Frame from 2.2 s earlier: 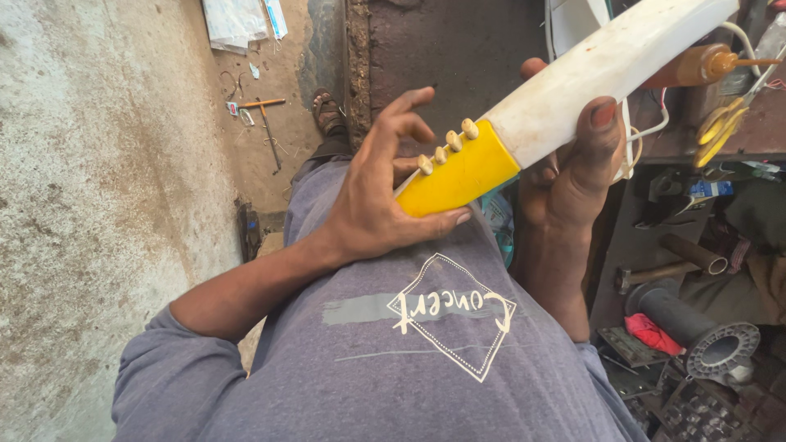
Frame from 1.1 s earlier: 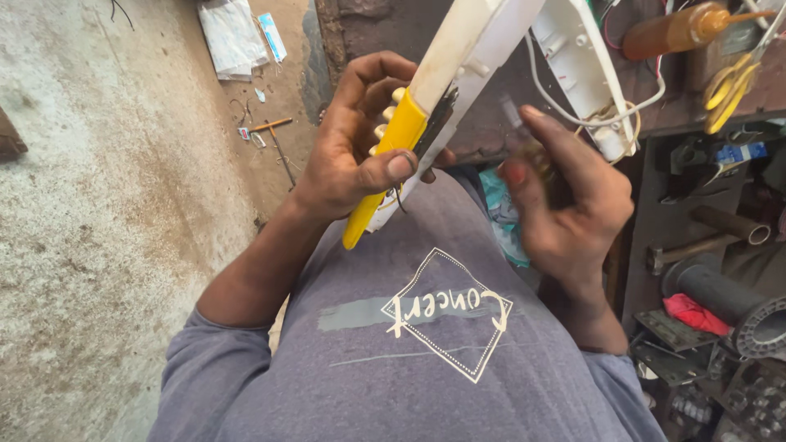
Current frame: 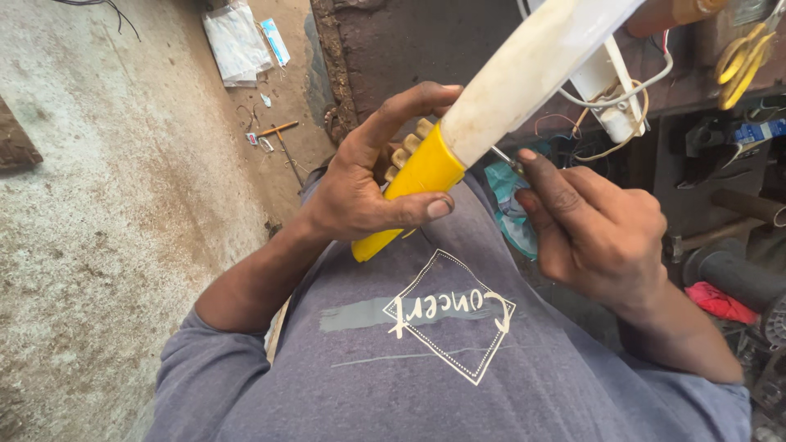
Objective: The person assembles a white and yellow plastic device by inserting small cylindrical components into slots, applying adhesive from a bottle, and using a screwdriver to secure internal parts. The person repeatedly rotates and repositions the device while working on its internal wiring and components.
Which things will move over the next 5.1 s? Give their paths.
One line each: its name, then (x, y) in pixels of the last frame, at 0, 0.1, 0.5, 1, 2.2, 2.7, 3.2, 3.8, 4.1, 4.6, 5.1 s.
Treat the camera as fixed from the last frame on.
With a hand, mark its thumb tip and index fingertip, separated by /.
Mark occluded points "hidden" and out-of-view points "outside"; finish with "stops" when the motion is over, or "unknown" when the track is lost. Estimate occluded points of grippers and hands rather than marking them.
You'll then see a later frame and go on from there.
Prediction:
white and yellow plastic casing with buttons: (497, 101) (501, 108) (505, 112) (511, 129) (560, 127) (550, 115) (551, 101) (549, 98) (553, 94) (558, 91) (558, 98)
small yellow-handled screwdriver: (526, 174) (527, 186) (530, 190) (537, 208) (643, 122) (632, 104) (634, 85) (631, 83) (635, 84) hidden hidden
left hand: (444, 210)/(440, 103) (448, 216)/(446, 110) (455, 227)/(404, 135) (466, 242)/(416, 146) (450, 262)/(427, 164) (442, 250)/(420, 158) (433, 239)/(405, 161) (437, 240)/(420, 155) (436, 241)/(408, 135) (440, 239)/(433, 130) (442, 239)/(408, 120)
right hand: (525, 196)/(526, 152) (530, 206)/(531, 161) (519, 199)/(527, 172) (576, 208)/(533, 212) (611, 156)/(626, 58) (607, 126)/(601, 47) (609, 113)/(601, 33) (605, 110)/(601, 30) (611, 107)/(600, 32) (611, 106)/(607, 26) (625, 108)/(597, 36)

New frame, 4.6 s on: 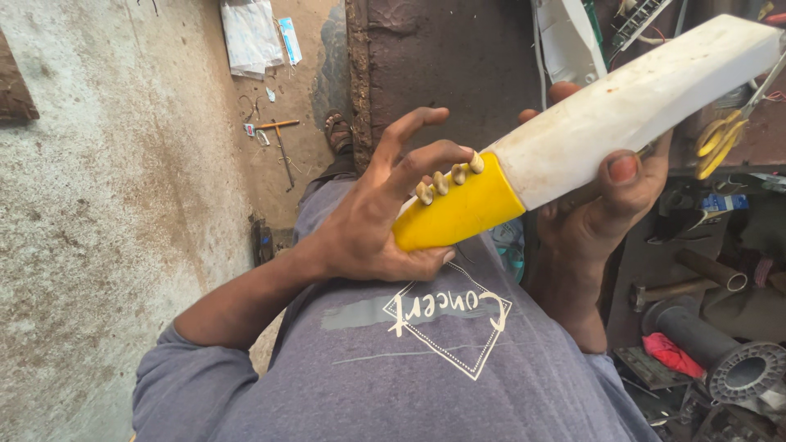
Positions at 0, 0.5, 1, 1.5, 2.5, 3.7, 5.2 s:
white and yellow plastic casing with buttons: (575, 140) (574, 146) (560, 151) (545, 157) (531, 142) (526, 142) (545, 177)
left hand: (443, 256)/(458, 154) (447, 257)/(434, 141) (433, 254)/(450, 176) (432, 264)/(422, 164) (426, 253)/(405, 136) (416, 253)/(397, 162) (393, 209)/(427, 187)
right hand: (622, 162)/(622, 90) (634, 166)/(611, 97) (616, 166)/(606, 96) (602, 169)/(585, 102) (588, 152)/(578, 83) (587, 145)/(569, 88) (621, 172)/(586, 96)

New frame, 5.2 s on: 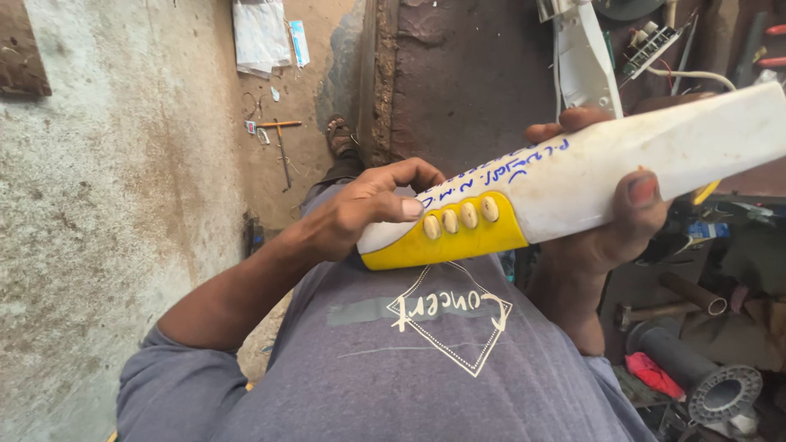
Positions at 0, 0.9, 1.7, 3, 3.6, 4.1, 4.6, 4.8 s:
white and yellow plastic casing with buttons: (569, 187) (571, 188) (566, 190) (543, 179) (538, 176) (542, 178) (463, 111) (479, 115)
small yellow-handled screwdriver: hidden hidden hidden hidden hidden hidden (545, 188) (521, 199)
left hand: (419, 209)/(447, 190) (433, 219)/(444, 195) (466, 230)/(480, 174) (491, 209)/(484, 180) (474, 243)/(466, 174) (476, 251)/(475, 173) (399, 153)/(434, 116) (412, 162)/(444, 124)
right hand: (647, 185)/(609, 115) (640, 184)/(629, 103) (626, 190)/(616, 102) (621, 194)/(603, 125) (610, 173)/(569, 126) (595, 167)/(584, 129) (531, 204)/(544, 167) (508, 207)/(526, 180)

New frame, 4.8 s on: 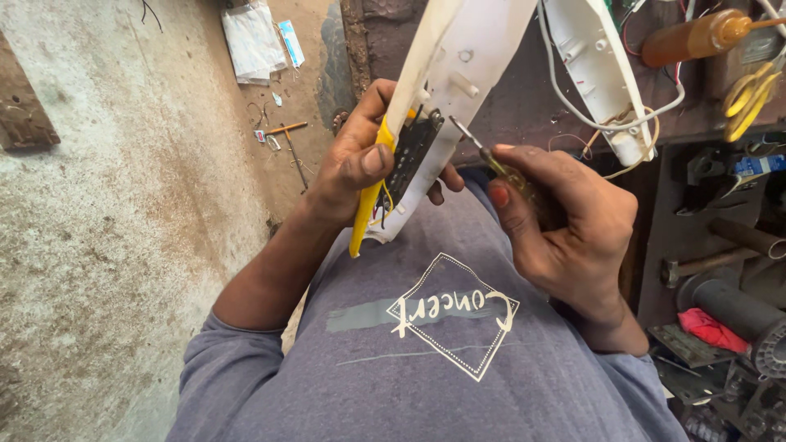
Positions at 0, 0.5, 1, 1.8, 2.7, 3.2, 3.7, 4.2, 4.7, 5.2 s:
white and yellow plastic casing with buttons: (445, 88) (442, 66) (419, 57) (441, 79) (431, 73) (448, 66) (455, 68) (437, 62) (453, 70) (438, 68)
small yellow-handled screwdriver: (504, 171) (500, 145) (453, 203) (454, 222) (451, 194) (458, 186) (463, 187) (486, 170) (469, 173) (475, 129)
left hand: (377, 152)/(415, 104) (375, 102)/(420, 77) (356, 81)/(407, 68) (419, 119)/(415, 96) (397, 100)/(406, 97) (403, 98)/(425, 89) (409, 101)/(431, 96) (385, 90)/(415, 90) (403, 91)/(428, 103) (399, 198)/(384, 108)
right hand: (492, 182)/(506, 150) (490, 160)/(500, 123) (449, 218)/(443, 188) (461, 234)/(447, 212) (474, 200)/(473, 181) (402, 201)/(458, 79) (402, 197)/(465, 71) (479, 189)/(483, 137) (424, 176)/(458, 109) (431, 150)/(448, 78)

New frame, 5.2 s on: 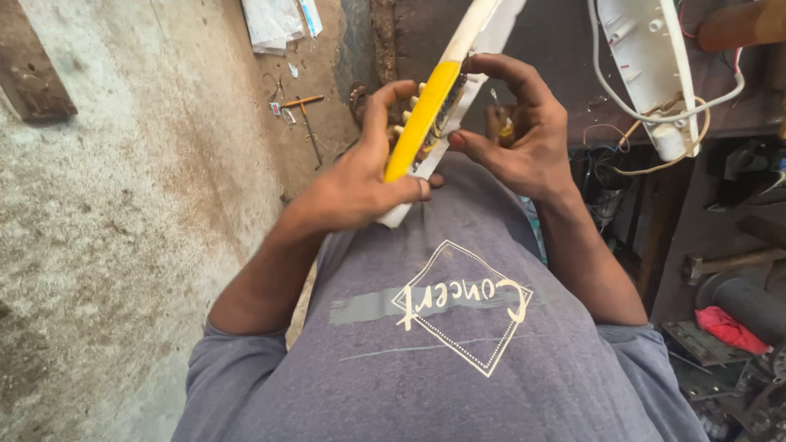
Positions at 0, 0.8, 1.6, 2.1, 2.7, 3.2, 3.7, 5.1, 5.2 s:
white and yellow plastic casing with buttons: (468, 53) (447, 102) (458, 102) (464, 98) (468, 94) (485, 83) (483, 83) (513, 117) (514, 113)
small yellow-handled screwdriver: (504, 120) (476, 116) (443, 178) (441, 184) (443, 182) (465, 201) (459, 203) hidden hidden
left hand: (420, 191)/(408, 94) (381, 178)/(377, 109) (376, 168)/(393, 118) (391, 169)/(407, 118) (381, 165)/(408, 119) (402, 175)/(422, 122) (401, 178)/(423, 126) (383, 219)/(414, 134) (380, 211)/(413, 130)
right hand: (455, 141)/(479, 63) (445, 132)/(457, 91) (453, 197)/(445, 168) (448, 204)/(442, 176) (449, 199)/(446, 172) (469, 204)/(458, 198) (459, 199)/(457, 192) (553, 174)/(505, 50) (526, 170)/(484, 53)

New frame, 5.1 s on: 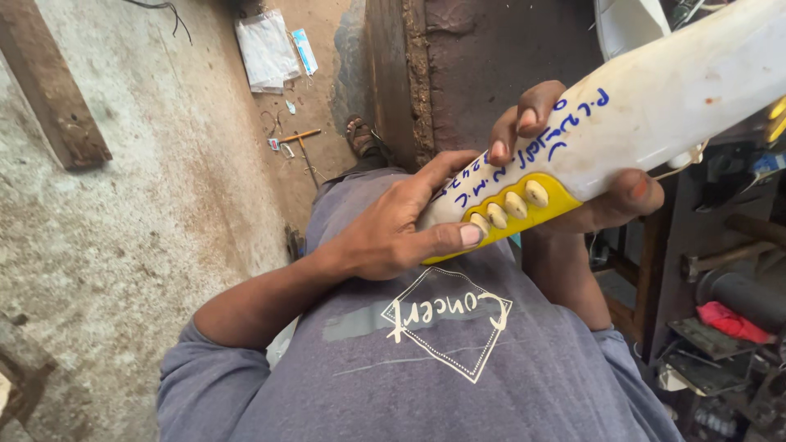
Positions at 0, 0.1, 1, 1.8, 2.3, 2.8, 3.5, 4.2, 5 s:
white and yellow plastic casing with buttons: (596, 138) (596, 134) (599, 128) (587, 122) (568, 113) (560, 104) (570, 108) (557, 112) (581, 133)
left hand: (477, 236)/(483, 157) (473, 228)/(482, 154) (481, 207)/(505, 133) (491, 176)/(503, 136) (438, 186)/(478, 135) (451, 166)/(482, 140) (441, 173)/(487, 129) (435, 205)/(467, 136) (474, 232)/(476, 125)
right hand: (636, 185)/(585, 82) (612, 182)/(562, 85) (588, 181)/(532, 94) (557, 169)/(529, 77) (559, 150)/(507, 73) (548, 135)/(504, 74) (557, 140)/(505, 76) (551, 144)/(492, 80) (588, 177)/(530, 90)

